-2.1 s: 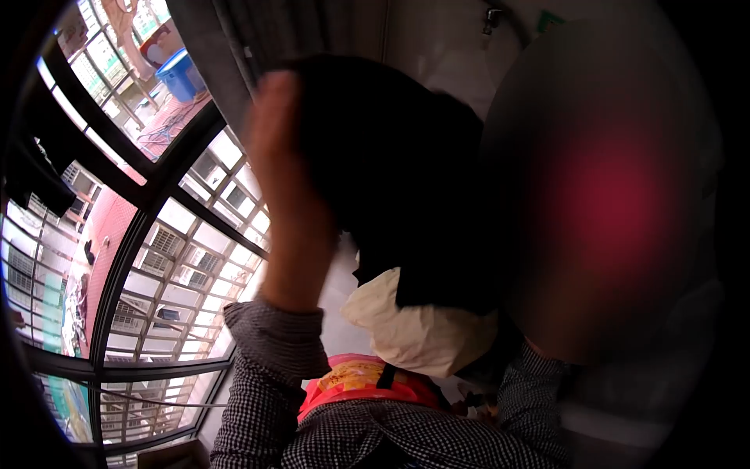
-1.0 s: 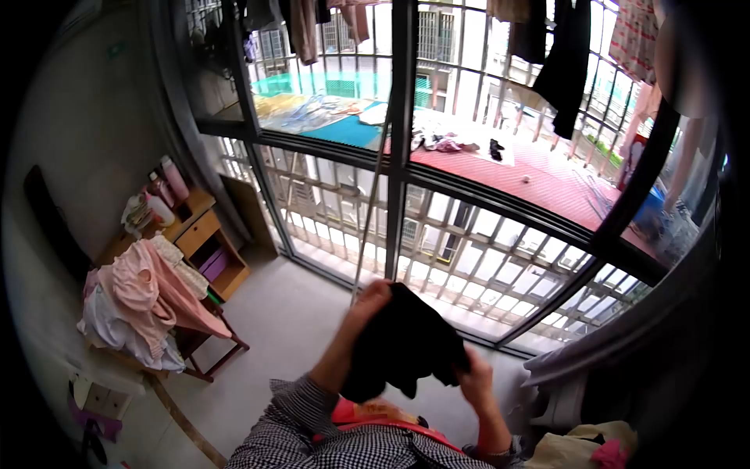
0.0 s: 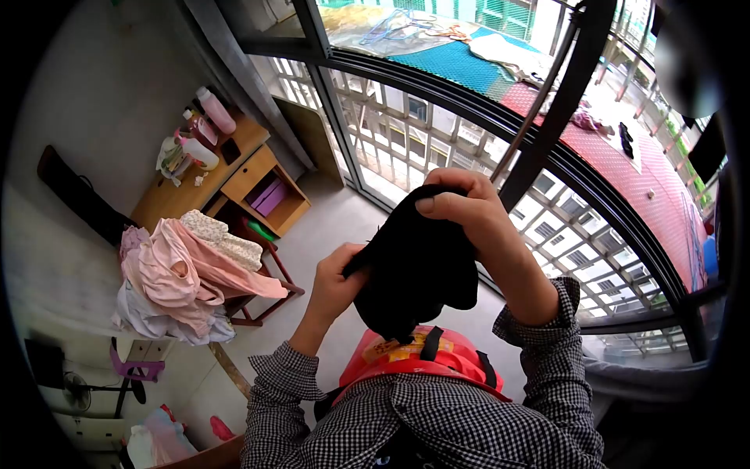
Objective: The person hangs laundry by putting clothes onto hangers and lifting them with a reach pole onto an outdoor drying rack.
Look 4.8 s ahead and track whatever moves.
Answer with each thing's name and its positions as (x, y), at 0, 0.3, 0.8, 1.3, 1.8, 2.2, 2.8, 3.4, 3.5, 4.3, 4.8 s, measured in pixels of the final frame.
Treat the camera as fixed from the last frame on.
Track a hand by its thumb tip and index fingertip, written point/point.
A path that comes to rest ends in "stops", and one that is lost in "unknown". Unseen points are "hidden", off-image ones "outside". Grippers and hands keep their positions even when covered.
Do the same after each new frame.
black shorts: (416, 264) (382, 217) (312, 187) (268, 186) (325, 152) (347, 171) (323, 146) (329, 90) (332, 78) (340, 55) (331, 60)
blue wire hanger: hidden hidden hidden hidden hidden hidden (394, 29) (394, 29) (394, 29) (400, 2) (371, 39)
left hand: (368, 271)/(370, 254) (302, 249)/(304, 238) (228, 210)/(231, 206) (209, 174)/(204, 167) (306, 204)/(314, 203) (320, 141)/(326, 137) (304, 128)/(304, 142) (308, 80)/(315, 81) (315, 67)/(323, 69) (337, 47)/(342, 48) (334, 48)/(341, 46)
right hand: (422, 208)/(417, 209) (398, 149)/(398, 149) (384, 119)/(388, 117) (310, 78)/(310, 81) (332, 58)/(330, 52) (357, 204)/(368, 182) (330, 124)/(326, 127) (336, 67)/(338, 74) (355, 46)/(359, 53) (413, 13)/(411, 12) (385, 57)/(397, 51)

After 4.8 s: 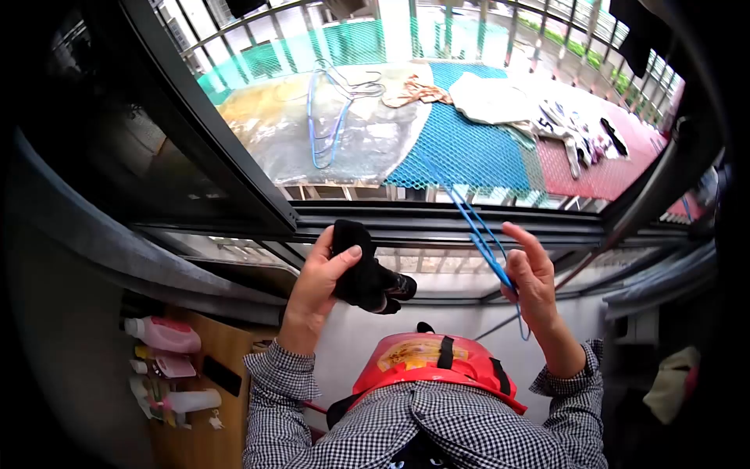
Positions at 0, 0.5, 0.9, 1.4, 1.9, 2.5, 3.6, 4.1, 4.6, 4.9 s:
black shorts: (369, 276) (380, 308) (489, 304) (529, 317) (500, 321) (545, 328) (535, 319) (558, 315) (578, 355) (622, 349)
blue wire hanger: (483, 240) (498, 308) (520, 315) (594, 262) (571, 255) (558, 299) (537, 281) (543, 274) (601, 295) (668, 274)
long metal reach pole: (609, 240) (609, 240) (609, 240) (609, 240) (609, 240) (609, 240) (609, 240) (609, 240) (574, 218) (533, 192)
left hand: (359, 248)/(359, 231) (366, 263)/(370, 257) (480, 319)/(485, 304) (557, 269)/(550, 261) (510, 270)/(490, 296) (519, 295)/(489, 302) (512, 249)/(497, 252) (522, 248)/(496, 254) (610, 235)/(568, 251) (673, 205)/(634, 225)
right hand: (510, 263)/(505, 233) (531, 319)/(524, 308) (502, 323)/(514, 316) (518, 339)/(533, 318) (523, 328)/(538, 321) (595, 296)/(615, 296) (595, 288)/(602, 271) (611, 290)/(617, 278) (542, 273)/(546, 278) (516, 303)/(519, 301)

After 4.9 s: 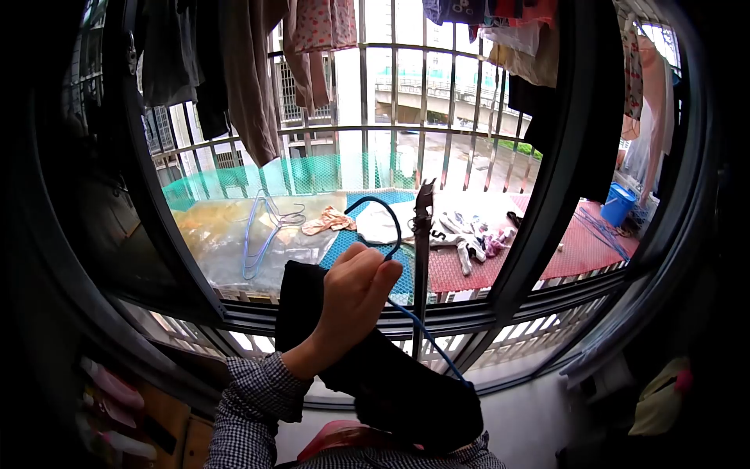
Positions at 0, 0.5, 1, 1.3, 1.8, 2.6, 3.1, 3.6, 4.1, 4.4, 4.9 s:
black shorts: (387, 375) (394, 369) (410, 374) (391, 365) (449, 264) (313, 36) outside outside (347, 22) stops
blue wire hanger: (393, 311) (412, 300) (424, 309) (413, 303) (453, 108) hidden hidden hidden hidden hidden hidden
long metal reach pole: (420, 293) (421, 306) (430, 315) (433, 308) (486, 121) (408, 164) (442, 96) (428, 72) (432, 137) (478, 234) (495, 291)
left hand: (400, 264)/(375, 287) (412, 245)/(396, 274) (434, 260)/(379, 201) (434, 254)/(397, 213) (407, 373)/(379, 321) (456, 153)/(453, 187) (459, 108)/(428, 73) (439, 101)/(412, 69) (454, 180)/(450, 177) (484, 265)/(482, 250) (483, 318)/(476, 311)
right hand: (412, 387)/(417, 385) (424, 398)/(430, 394) (420, 390)/(427, 381) (374, 370)/(381, 356) (422, 326)/(429, 297) (396, 410)/(401, 403) (431, 327)/(438, 306) (428, 287)/(431, 268) (426, 352)/(429, 351) (425, 373)/(428, 375) (437, 368)/(442, 361)

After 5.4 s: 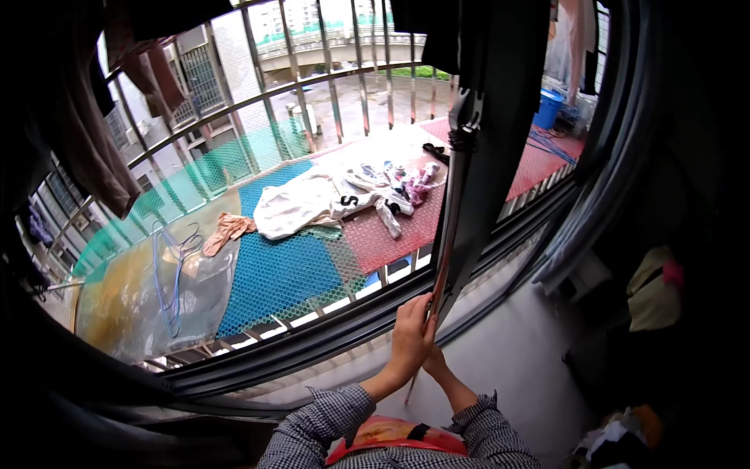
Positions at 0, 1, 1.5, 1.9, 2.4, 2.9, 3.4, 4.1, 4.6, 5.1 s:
pink underwear: (673, 276) (673, 276) (673, 276) (673, 276) (673, 276) (682, 237) (661, 248) (644, 288) (646, 278) (626, 331)
long metal reach pole: (443, 270) (415, 314) (439, 330) stops
left hand: (432, 316)/(430, 293) (423, 300)/(408, 289) (540, 299)/(544, 287) (610, 276)/(612, 269) (676, 280)/(680, 269) (688, 217)/(687, 219) (680, 231)/(673, 227) (654, 268)/(648, 266) (661, 252)/(653, 252) (640, 339)/(628, 340)
right hand: (415, 342)/(415, 329) (536, 431)/(537, 431) (563, 446)/(563, 445) (630, 346)/(630, 344) (683, 306)/(685, 306) (686, 259)/(689, 248) (673, 242)/(666, 235) (657, 284)/(653, 265) (661, 273)/(660, 248) (643, 291)/(636, 295)

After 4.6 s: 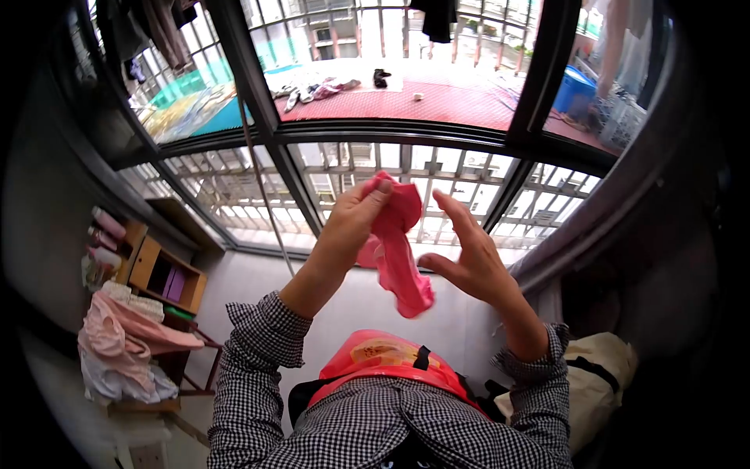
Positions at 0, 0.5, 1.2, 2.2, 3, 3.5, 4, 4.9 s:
pink underwear: (396, 240) (315, 270) (183, 269) (174, 219) (157, 232) (159, 209) (171, 191) (167, 194)
blue wire hanger with dark hook: hidden hidden hidden hidden hidden hidden (190, 110) (171, 104)
left hand: (384, 182)/(397, 187) (277, 268)/(286, 264) (177, 273)/(172, 257) (143, 227)/(143, 221) (149, 212)/(151, 210) (152, 191)/(155, 190) (161, 179)/(164, 178) (159, 180)/(162, 179)
right hand: (420, 255)/(433, 201) (306, 202)/(299, 199) (187, 254)/(186, 250) (187, 200)/(185, 199) (153, 163)/(151, 161) (185, 129)/(185, 127) (194, 114)/(200, 116) (178, 106)/(179, 109)

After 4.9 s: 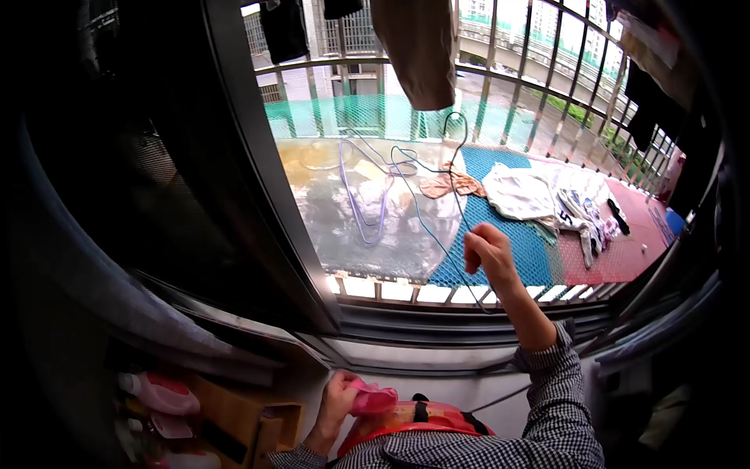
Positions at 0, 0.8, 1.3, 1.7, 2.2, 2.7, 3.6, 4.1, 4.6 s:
pink underwear: (373, 399) (465, 380) (545, 390) (565, 400) (519, 377) (540, 382) (537, 409) (533, 422) (532, 426)
blue wire hanger with dark hook: (443, 223) (555, 398) (586, 396) (617, 386) (594, 395) (578, 391) (619, 370) (600, 391) (590, 393)
left hand: (358, 382)/(360, 379) (462, 363)/(462, 360) (559, 396)/(562, 389) (564, 380)/(571, 368) (524, 332)/(518, 330) (564, 407)/(572, 386) (583, 382)/(573, 385) (558, 400)/(549, 399) (550, 394)/(535, 399)
right hand: (467, 235)/(467, 244) (553, 401)/(552, 397) (565, 392)/(565, 389) (603, 380)/(609, 375) (599, 392)/(600, 391) (571, 387)/(570, 384) (517, 428)/(525, 419) (520, 448)/(525, 443) (528, 451)/(528, 441)

